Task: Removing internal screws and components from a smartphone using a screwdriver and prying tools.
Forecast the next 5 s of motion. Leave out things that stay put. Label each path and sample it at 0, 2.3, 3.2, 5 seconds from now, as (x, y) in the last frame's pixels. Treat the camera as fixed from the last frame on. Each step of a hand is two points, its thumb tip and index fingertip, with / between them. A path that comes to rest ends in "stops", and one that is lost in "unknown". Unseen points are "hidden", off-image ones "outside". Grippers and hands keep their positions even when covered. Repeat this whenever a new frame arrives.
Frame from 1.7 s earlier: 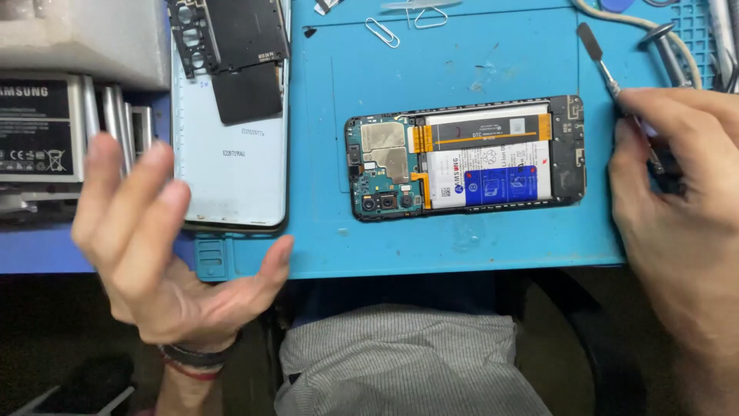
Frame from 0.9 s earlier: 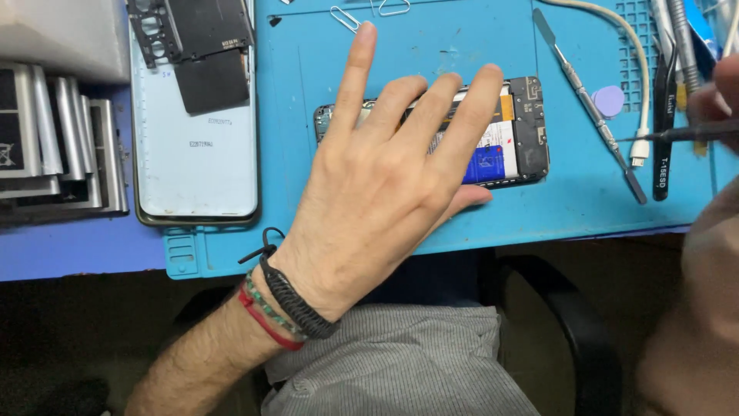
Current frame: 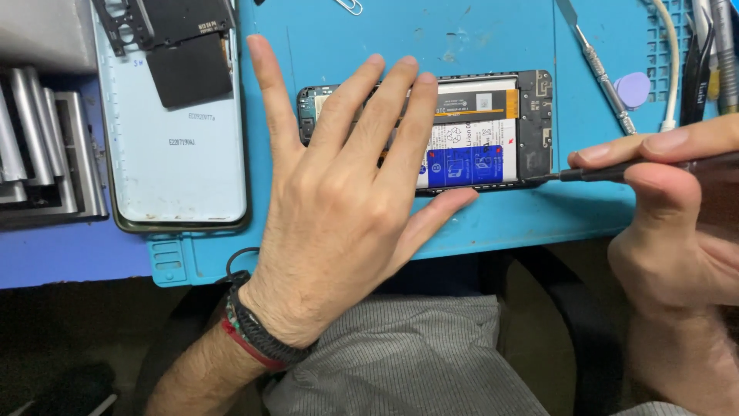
black precision screwdriver: (641, 171) (620, 170) (637, 218) (608, 191)
left hand: (484, 180)/(425, 80) (485, 184)/(527, 55) (588, 256)/(626, 178) (483, 188)/(495, 209)
right hand: (655, 156)/(655, 139) (687, 165)/(673, 136) (603, 243)/(737, 202) (653, 187)/(621, 196)

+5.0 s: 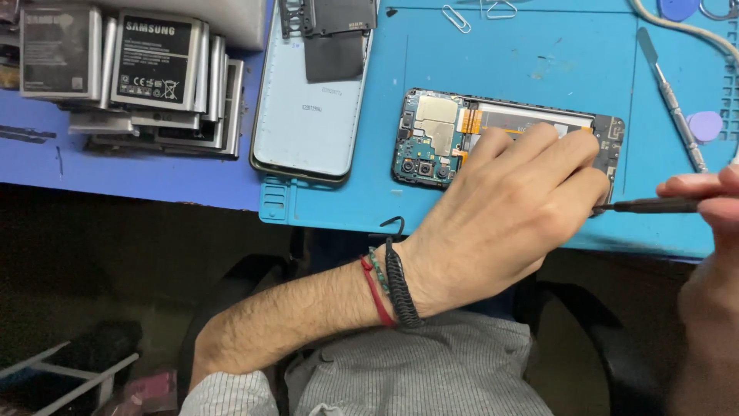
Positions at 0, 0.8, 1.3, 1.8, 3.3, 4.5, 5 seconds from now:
black precision screwdriver: (676, 206) (700, 197) (714, 192) (697, 184) (712, 170) (718, 165) (712, 174)
left hand: (564, 179)/(572, 198) (295, 98)/(279, 101) (494, 183)/(481, 169) (528, 182)/(511, 182) (662, 206)/(662, 133) (579, 148)/(587, 178) (306, 95)/(292, 90)

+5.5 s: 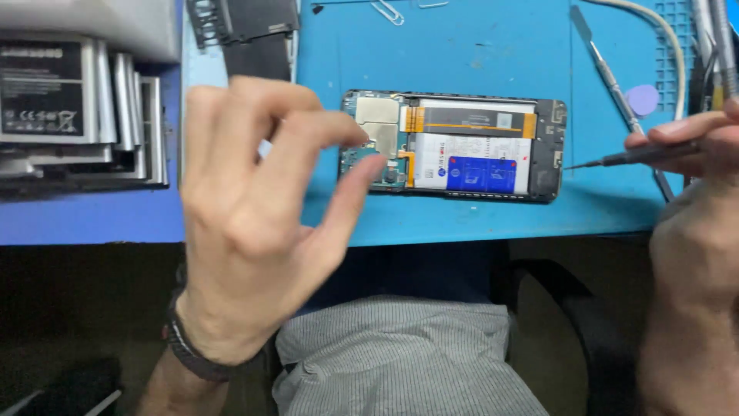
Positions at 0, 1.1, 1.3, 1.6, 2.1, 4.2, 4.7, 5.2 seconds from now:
black precision screwdriver: (652, 154) (674, 153) (677, 153) (682, 152) (661, 146) (671, 139) (666, 157) (660, 175)
left hand: (374, 138)/(346, 139) (477, 176)/(454, 160) (479, 177)/(457, 160) (504, 183)/(496, 141) (673, 172)/(625, 130) (554, 133)/(558, 178) (239, 102)/(228, 114) (291, 113)/(266, 107)
right hand: (731, 138)/(714, 103) (728, 140)/(715, 110) (726, 143)/(714, 113) (682, 161)/(702, 88) (717, 144)/(729, 104) (725, 145)/(681, 114) unknown

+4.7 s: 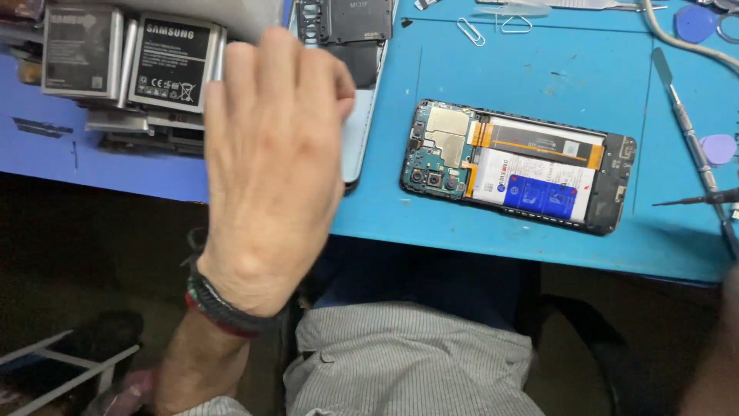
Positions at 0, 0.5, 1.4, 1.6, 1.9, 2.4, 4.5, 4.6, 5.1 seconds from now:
black precision screwdriver: (738, 206) (730, 224) outside (733, 238) outside (716, 233) hidden outside outside
left hand: (335, 88)/(328, 97) (388, 104)/(375, 94) (687, 258)/outside (717, 261)/(733, 231) (711, 269)/outside (654, 262)/(666, 222) (318, 79)/(317, 78) (341, 75)/(343, 61) (504, 131)/(488, 130)

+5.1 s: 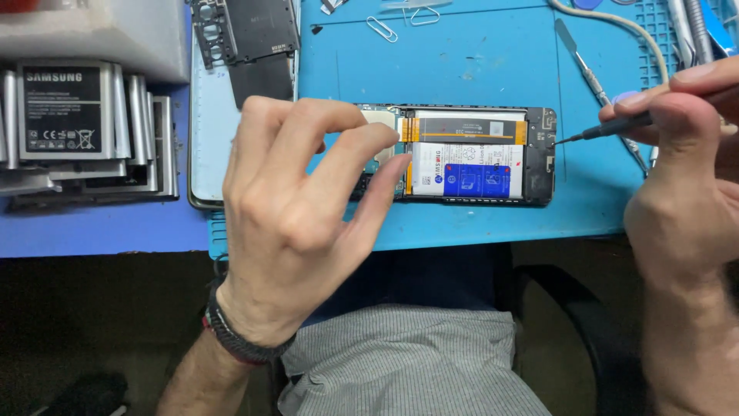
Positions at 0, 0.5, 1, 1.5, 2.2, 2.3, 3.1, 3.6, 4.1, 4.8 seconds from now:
black precision screwdriver: (644, 119) (650, 121) (625, 121) (614, 124) (607, 126) (609, 125) (580, 127) (610, 118) (596, 126) (616, 129)
left hand: (398, 140)/(380, 142) (488, 163)/(478, 135) (479, 217)/(489, 100) (478, 222)/(462, 103) (476, 224)/(462, 117) (476, 224)/(462, 117) (574, 152)/(530, 139) (503, 142)/(506, 153) (507, 141)/(514, 143) (517, 155)/(509, 143)
right hand: (676, 98)/(668, 75) (683, 95)/(675, 77) (632, 93)/(630, 90) (613, 100)/(619, 91) (616, 99)/(617, 92) (613, 99)/(613, 98) (582, 127)/(688, 86) (647, 97)/(725, 77) (609, 107)/(697, 72) (603, 117)/(717, 69)

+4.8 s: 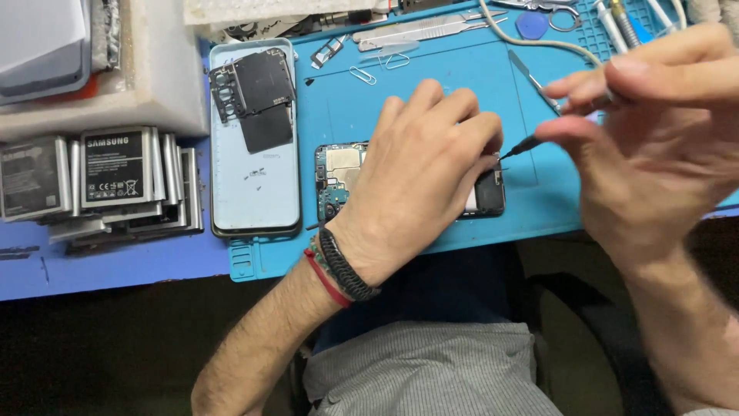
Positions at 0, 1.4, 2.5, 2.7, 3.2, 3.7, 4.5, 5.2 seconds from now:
black precision screwdriver: (557, 127) (580, 125) (555, 115) (521, 113) (529, 122) (530, 120) (529, 115) (539, 106)
left hand: (492, 159)/(480, 149) (255, 158)/(246, 160) (450, 191)/(439, 139) (464, 166)/(485, 116) (541, 147)/(503, 113) (551, 170)/(510, 100) (453, 144)/(464, 158) (458, 147)/(465, 163)
right hand: (546, 119)/(625, 68) (625, 103)/(585, 92) (552, 102)/(554, 85) (554, 128)/(568, 56) (568, 97)/(579, 67) (573, 116)/(583, 61) (584, 95)/(577, 59) (559, 90)/(584, 36)

